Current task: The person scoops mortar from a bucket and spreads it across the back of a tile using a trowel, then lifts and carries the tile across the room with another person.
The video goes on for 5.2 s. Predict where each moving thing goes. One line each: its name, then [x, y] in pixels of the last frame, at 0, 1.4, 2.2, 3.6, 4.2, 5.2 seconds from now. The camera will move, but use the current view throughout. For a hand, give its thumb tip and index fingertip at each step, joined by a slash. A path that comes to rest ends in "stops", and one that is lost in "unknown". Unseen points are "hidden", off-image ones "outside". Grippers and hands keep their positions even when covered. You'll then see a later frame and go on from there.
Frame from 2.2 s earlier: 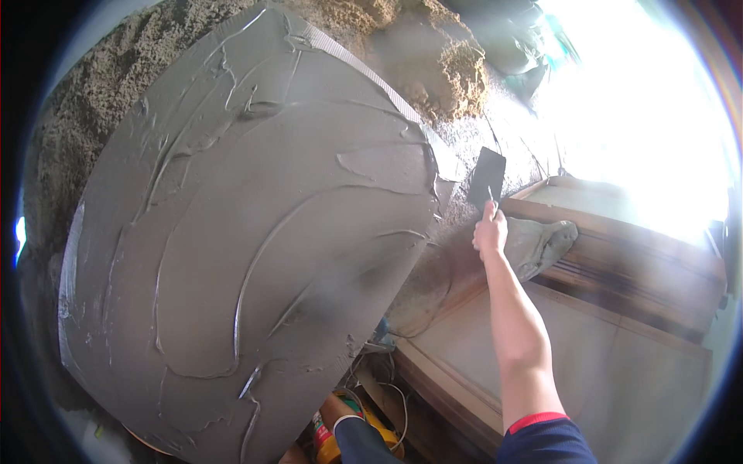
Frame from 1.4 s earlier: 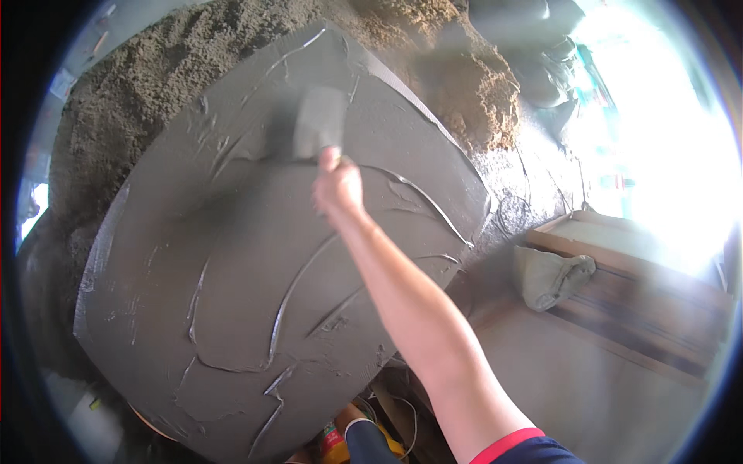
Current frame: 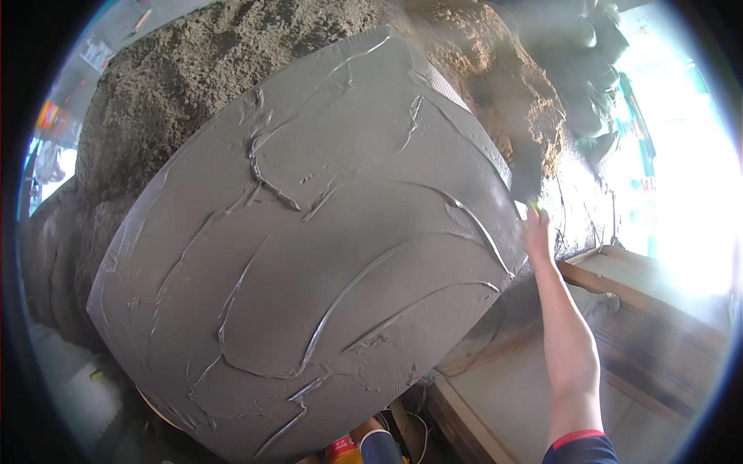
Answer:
steel trowel with green handle: [528, 183] [234, 267] [441, 81] [516, 235] [259, 355] [296, 437]
right hand: [535, 204]/[533, 208] [278, 290]/[286, 264] [460, 96]/[455, 112] [498, 252]/[493, 259] [292, 402]/[302, 382] outside/[338, 452]

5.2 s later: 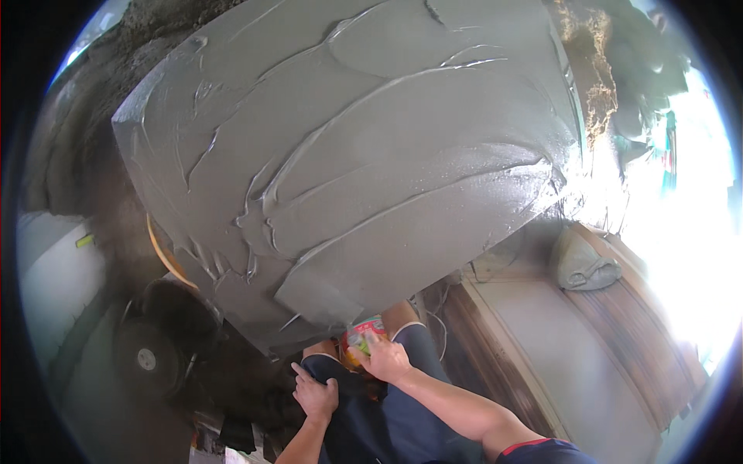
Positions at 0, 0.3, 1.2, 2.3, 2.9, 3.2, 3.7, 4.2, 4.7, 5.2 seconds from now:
steel trowel with green handle: [329, 309] [462, 245] [445, 96] [549, 163] [273, 188] [234, 219] outside [541, 146] [358, 264] [202, 340]
left hand: [329, 383]/[290, 366] [326, 383]/[288, 368] [329, 384]/[290, 369] [326, 376]/[284, 358] [332, 376]/[292, 362] [330, 376]/[290, 364] [334, 375]/[292, 363] [341, 376]/[297, 365] [345, 366]/[304, 361] [335, 367]/[307, 368]
right hand: [359, 346]/[373, 331] [455, 274]/[462, 279] [445, 137]/[460, 141] [548, 177]/[532, 188] [307, 230]/[332, 223] [266, 237]/[288, 213] [439, 15]/[452, 34] [540, 167]/[529, 173] [391, 323]/[397, 308] [239, 365]/[228, 354]

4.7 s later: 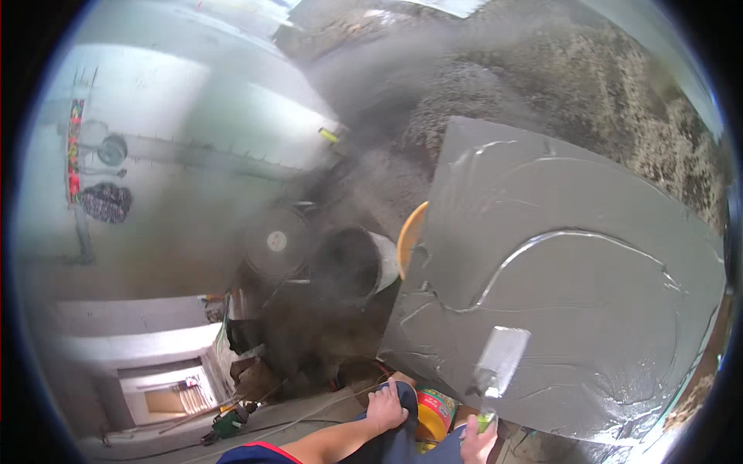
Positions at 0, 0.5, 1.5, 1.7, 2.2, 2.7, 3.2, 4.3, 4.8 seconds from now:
steel trowel with green handle: [498, 371] [345, 292] [350, 316] stops
left hand: [405, 409]/[389, 379] [398, 403]/[382, 383] [386, 395]/[375, 367] [384, 393]/[371, 367] [339, 403]/[335, 395] [325, 396]/[324, 391] [329, 425]/[334, 421] [259, 439]/[268, 439] [296, 380]/[306, 381]
right hand: [473, 418]/[484, 414] [359, 336]/[361, 322] [473, 424]/[468, 425] [473, 435]/[467, 436] outside outside [544, 434]/[541, 433] outside outside

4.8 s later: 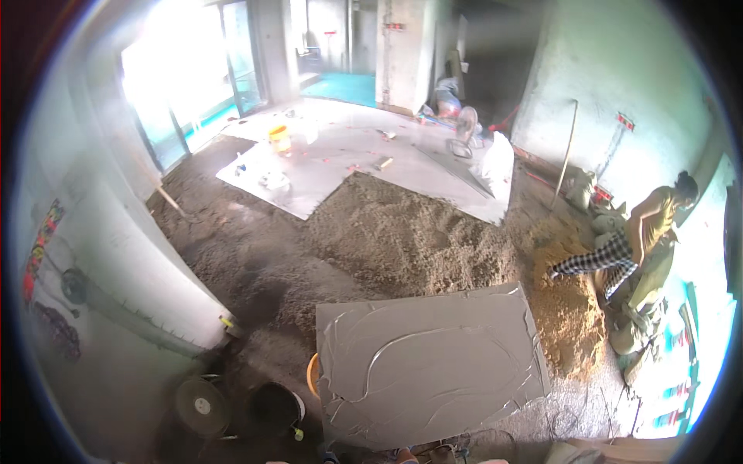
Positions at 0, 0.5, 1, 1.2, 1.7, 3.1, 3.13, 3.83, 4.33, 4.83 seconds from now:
large mortar-coated tile: [430, 365] [430, 365] [430, 365] [430, 365] [425, 377] [400, 398] [397, 395] [398, 398] [409, 390] [421, 392]
left hand: outside [290, 428]/[293, 439] [290, 412]/[291, 422] [289, 411]/[288, 419] [293, 414]/[294, 418] [286, 411]/[288, 417] [286, 412]/[287, 418] [290, 409]/[292, 413] [270, 404]/[274, 411] [267, 398]/[270, 406]
right hand: outside [467, 450]/[459, 453] [469, 441]/[457, 444] [476, 438]/[465, 444] [477, 435]/[466, 436] outside outside outside outside/[417, 462] outside

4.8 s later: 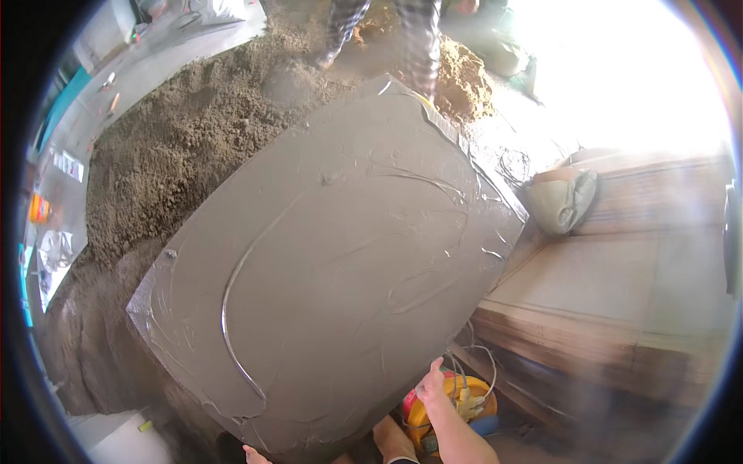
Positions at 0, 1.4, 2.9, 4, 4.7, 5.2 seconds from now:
large mortar-coated tile: [331, 273] [330, 341] [385, 343] [278, 246] [287, 181] [295, 156]
left hand: [243, 445]/[255, 443] outside outside outside unknown
right hand: [441, 356]/[421, 352] [507, 384]/[481, 381] [625, 277]/[593, 312] outside/[409, 28] unknown

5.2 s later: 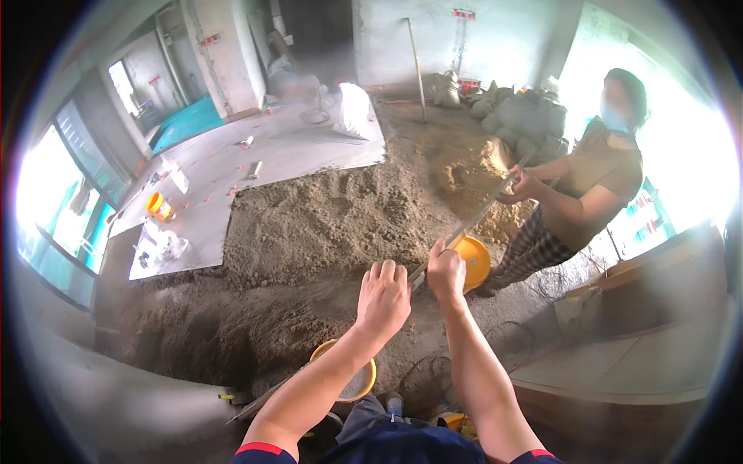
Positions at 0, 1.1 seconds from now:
large mortar-coated tile: [420, 276] [408, 254]
left hand: [407, 284]/[401, 278] [408, 300]/[402, 286]
right hand: [439, 237]/[435, 261] [494, 217]/[480, 210]

